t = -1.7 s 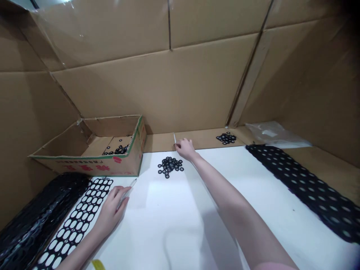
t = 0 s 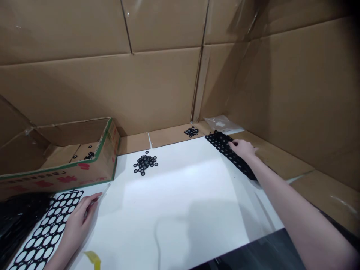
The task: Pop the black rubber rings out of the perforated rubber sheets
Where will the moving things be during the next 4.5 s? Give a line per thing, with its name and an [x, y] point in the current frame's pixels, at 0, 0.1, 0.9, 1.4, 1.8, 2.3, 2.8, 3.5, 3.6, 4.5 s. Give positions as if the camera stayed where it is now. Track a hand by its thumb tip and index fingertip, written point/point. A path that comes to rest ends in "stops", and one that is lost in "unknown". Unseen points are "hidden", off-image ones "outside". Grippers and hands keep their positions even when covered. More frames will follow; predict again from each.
white pen-shaped tool: [98, 201] [97, 202] [89, 209] [58, 236] [81, 243] [83, 235] [112, 206] [132, 201] [133, 201] [137, 201]
black perforated rubber sheet with rings: [235, 154] [234, 156] [193, 216] [124, 236] [122, 246] [120, 250] [108, 266] [111, 261] [110, 262] [108, 265]
left hand: [97, 204]/[100, 197] [97, 204]/[99, 196] [84, 205]/[92, 201] [72, 221]/[74, 227] [100, 239]/[93, 239] [96, 231]/[90, 234] [122, 208]/[129, 201] [146, 199]/[146, 210] [147, 199]/[146, 210] [149, 200]/[145, 214]
right hand: [229, 143]/[230, 144] [226, 144]/[229, 145] [179, 204]/[173, 202] [91, 269]/[94, 259] [155, 205]/[151, 199] [154, 202]/[153, 202] [157, 197]/[155, 196] [159, 197]/[158, 197] stops

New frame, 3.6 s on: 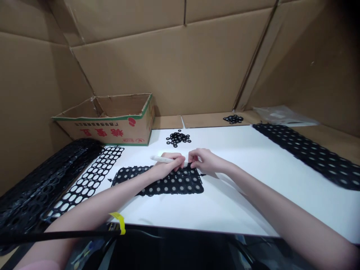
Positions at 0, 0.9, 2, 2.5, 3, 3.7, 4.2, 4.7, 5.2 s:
white pen-shaped tool: [168, 160] [171, 161] [171, 164] [170, 164] [168, 169] [168, 167] [169, 169] [171, 169] [164, 171]
left hand: [185, 157]/[182, 169] [187, 159]/[180, 171] [189, 161]/[179, 173] [188, 161]/[179, 173] [190, 164]/[181, 178] [189, 164]/[180, 178] [190, 165]/[181, 179] [192, 167]/[181, 180] [189, 166]/[179, 182]
right hand: [192, 165]/[191, 165] [192, 166]/[193, 166] [192, 166]/[193, 166] [193, 165]/[192, 166] [195, 173]/[196, 170] [196, 172]/[199, 169] [196, 172]/[198, 169] [195, 172]/[198, 169] [197, 180]/[192, 169]

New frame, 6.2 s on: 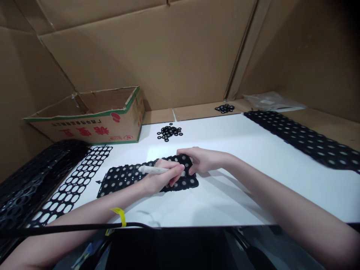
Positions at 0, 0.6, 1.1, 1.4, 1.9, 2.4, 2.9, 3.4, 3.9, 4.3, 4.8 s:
left hand: [183, 166]/[172, 184] [183, 165]/[172, 181] [179, 160]/[168, 178] [182, 164]/[173, 181] [186, 167]/[173, 184] [186, 170]/[172, 183] [185, 167]/[173, 184] [185, 167]/[174, 183] [184, 166]/[173, 184] [184, 166]/[174, 183] [188, 170]/[173, 184]
right hand: [192, 173]/[183, 163] [189, 170]/[184, 161] [189, 173]/[178, 154] [190, 175]/[177, 153] [189, 173]/[178, 158] [189, 173]/[177, 157] [190, 173]/[177, 155] [190, 173]/[176, 152] [191, 172]/[176, 150] [191, 172]/[176, 148] [191, 173]/[175, 152]

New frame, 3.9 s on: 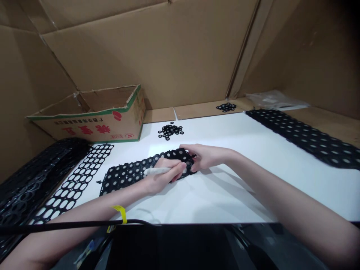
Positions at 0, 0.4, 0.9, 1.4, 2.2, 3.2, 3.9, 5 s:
white pen-shaped tool: [163, 170] [161, 168] [163, 169] [163, 169] [155, 152] [160, 156] [160, 156] [159, 162]
black perforated rubber sheet with rings: [149, 172] [149, 172] [149, 171] [149, 171] [156, 172] stops
left hand: [185, 164]/[174, 181] [185, 164]/[174, 180] [188, 168]/[173, 182] [189, 169]/[172, 182] [176, 148]/[168, 162] [179, 151]/[170, 165] [180, 153]/[168, 165] [181, 157]/[170, 171]
right hand: [191, 170]/[177, 149] [191, 170]/[177, 147] [192, 171]/[176, 151] [192, 171]/[178, 155] [184, 157]/[182, 156] [185, 157]/[183, 157] [184, 158]/[183, 157] [188, 163]/[185, 161]

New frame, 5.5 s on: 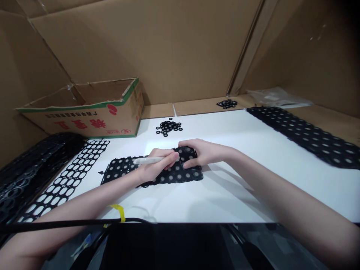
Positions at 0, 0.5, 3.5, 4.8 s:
white pen-shaped tool: [154, 160] [153, 162] [146, 156] hidden
right hand: [184, 167]/[181, 157] [186, 169]/[187, 155] [189, 176]/[181, 157] [189, 176]/[181, 157]

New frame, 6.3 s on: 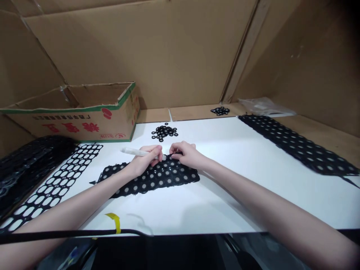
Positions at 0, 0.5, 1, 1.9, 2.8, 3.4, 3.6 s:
white pen-shaped tool: [141, 153] [142, 157] [147, 158] [147, 158] [151, 163] [141, 174] [143, 175]
left hand: [161, 145]/[160, 161] [163, 149]/[162, 163] [169, 154]/[160, 169] [172, 151]/[166, 169] [175, 159]/[164, 174] [171, 167]/[164, 186] [173, 168]/[165, 185]
right hand: [174, 156]/[170, 157] [175, 156]/[171, 157] [174, 156]/[171, 158] [179, 162]/[177, 162] [181, 163]/[179, 163] [182, 172]/[182, 165] [182, 172]/[183, 165]

